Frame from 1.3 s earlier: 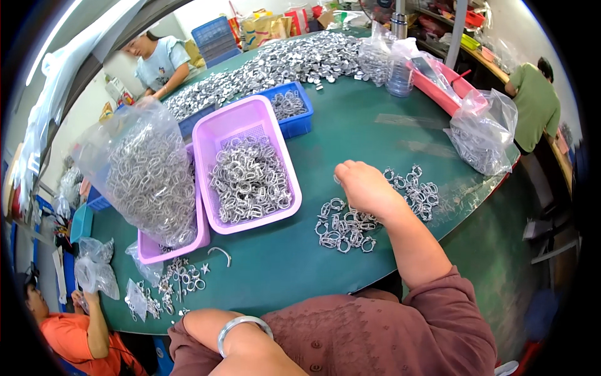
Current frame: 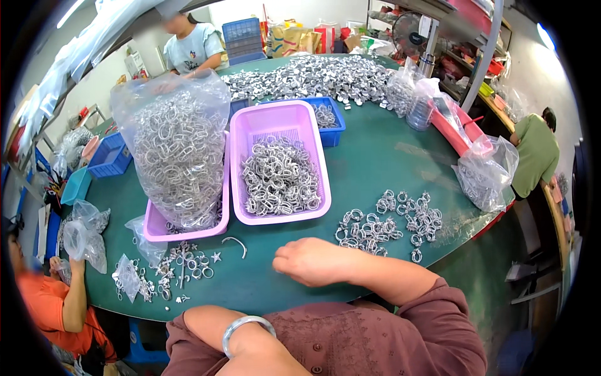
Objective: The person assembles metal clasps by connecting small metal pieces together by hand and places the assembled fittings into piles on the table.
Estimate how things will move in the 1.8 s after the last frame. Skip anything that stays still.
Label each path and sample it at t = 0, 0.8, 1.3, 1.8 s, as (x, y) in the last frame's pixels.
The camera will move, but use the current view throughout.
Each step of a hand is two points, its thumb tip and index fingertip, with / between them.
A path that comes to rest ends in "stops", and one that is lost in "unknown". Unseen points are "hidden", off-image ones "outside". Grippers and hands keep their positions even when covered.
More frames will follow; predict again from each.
left hand: outside outside outside (293, 182)/(273, 145)

